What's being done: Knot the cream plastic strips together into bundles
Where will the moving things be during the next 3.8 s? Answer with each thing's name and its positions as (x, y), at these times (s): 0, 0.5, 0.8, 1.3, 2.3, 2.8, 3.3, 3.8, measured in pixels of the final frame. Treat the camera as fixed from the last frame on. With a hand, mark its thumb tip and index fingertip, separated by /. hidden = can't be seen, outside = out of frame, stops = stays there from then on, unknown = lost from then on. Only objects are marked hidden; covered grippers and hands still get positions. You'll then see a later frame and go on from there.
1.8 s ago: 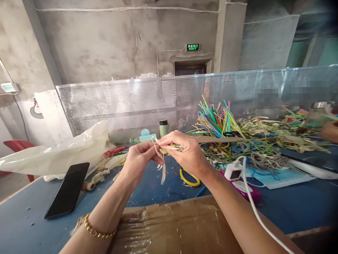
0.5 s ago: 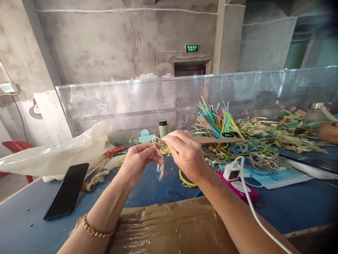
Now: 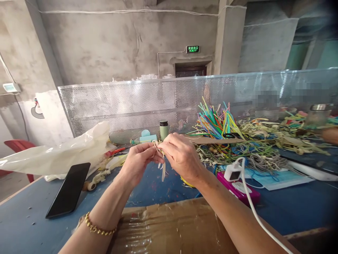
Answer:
bunch of cream plastic strips: (161, 152) (161, 155) (162, 158) (162, 162) (163, 161) (162, 161) (159, 163) (158, 164)
left hand: (159, 149)/(163, 153) (160, 152)/(163, 154) (159, 151)/(162, 156) (157, 153)/(161, 156) (159, 158)/(162, 157) (156, 152)/(161, 155) (158, 152)/(159, 157) (160, 151)/(161, 157)
right hand: (161, 147)/(160, 153) (161, 148)/(161, 156) (160, 152)/(162, 158) (158, 156)/(160, 160) (159, 154)/(159, 158) (158, 155)/(158, 158) (160, 155)/(159, 160) (159, 158)/(159, 159)

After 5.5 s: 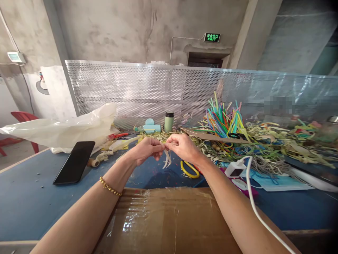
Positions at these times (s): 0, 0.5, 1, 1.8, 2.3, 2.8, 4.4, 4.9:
bunch of cream plastic strips: (167, 152) (166, 153) (163, 154) (164, 153) (159, 151) (164, 160) (179, 186) (185, 181)
taped brown cardboard sheet: (166, 224) (166, 224) (166, 224) (166, 224) (166, 224) (161, 243) outside outside
left hand: (168, 148)/(166, 153) (165, 148)/(165, 154) (165, 149)/(159, 155) (163, 148)/(161, 153) (158, 153)/(158, 158) (162, 158)/(163, 163) (177, 178)/(179, 187) (181, 170)/(184, 180)
right hand: (166, 144)/(168, 149) (171, 145)/(170, 150) (166, 153)/(165, 155) (165, 149)/(165, 145) (144, 178)/(150, 183) (166, 205)/(175, 204) outside outside

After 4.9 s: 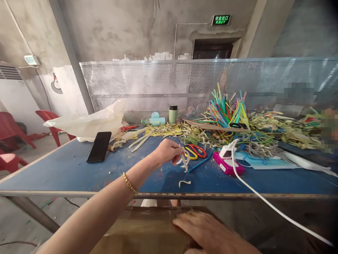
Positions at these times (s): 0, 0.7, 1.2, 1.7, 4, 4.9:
bunch of cream plastic strips: (184, 159) (185, 157) (181, 152) (182, 151) hidden (170, 146)
taped brown cardboard sheet: (158, 231) (161, 227) (159, 222) (155, 217) (131, 204) (131, 204)
left hand: (182, 151)/(183, 158) (182, 152)/(184, 157) (178, 147)/(179, 151) (179, 147)/(180, 152) unknown
right hand: (181, 251)/(174, 227) (175, 250)/(164, 206) (156, 231)/(148, 222) (140, 249)/(145, 244) (169, 128)/(167, 134) (170, 139)/(168, 142)

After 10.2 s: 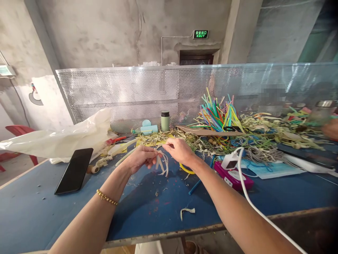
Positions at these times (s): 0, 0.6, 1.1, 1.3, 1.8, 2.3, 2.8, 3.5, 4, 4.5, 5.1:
bunch of cream plastic strips: (162, 158) (159, 155) (158, 155) (159, 154) (161, 153) (159, 153) (158, 153) (155, 153) (160, 154) (162, 151) (158, 152)
left hand: (160, 154)/(161, 159) (159, 149)/(156, 157) (158, 150)/(155, 157) (157, 150)/(157, 154) (157, 148)/(155, 153) (158, 148)/(156, 155) (157, 148)/(155, 153) (156, 149)/(153, 154) (160, 151)/(160, 156) (162, 150)/(159, 157) (159, 151)/(155, 158)
right hand: (163, 146)/(166, 151) (163, 152)/(165, 159) (161, 152)/(162, 151) (166, 149)/(163, 150) (159, 144)/(161, 155) (163, 149)/(162, 151) (157, 151)/(159, 152) (156, 152)/(156, 153) (156, 145)/(160, 147) (159, 145)/(161, 148) (159, 149)/(164, 155)

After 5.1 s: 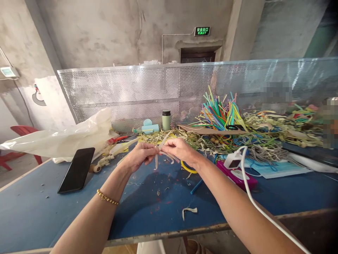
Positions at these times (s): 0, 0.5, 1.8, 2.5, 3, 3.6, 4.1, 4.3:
bunch of cream plastic strips: (160, 151) (160, 153) (161, 154) (161, 155) (161, 154) (162, 155) stops
left hand: (161, 150)/(157, 158) (160, 151)/(158, 158) (161, 151)/(161, 157) (163, 151)/(162, 157) (164, 152)/(163, 158) (165, 154)/(161, 162) (164, 154)/(158, 162) (163, 156)/(158, 165)
right hand: (160, 148)/(166, 154) (167, 153)/(163, 155) (161, 144)/(162, 149) (164, 148)/(165, 152) (164, 149)/(166, 154) (160, 150)/(162, 152) stops

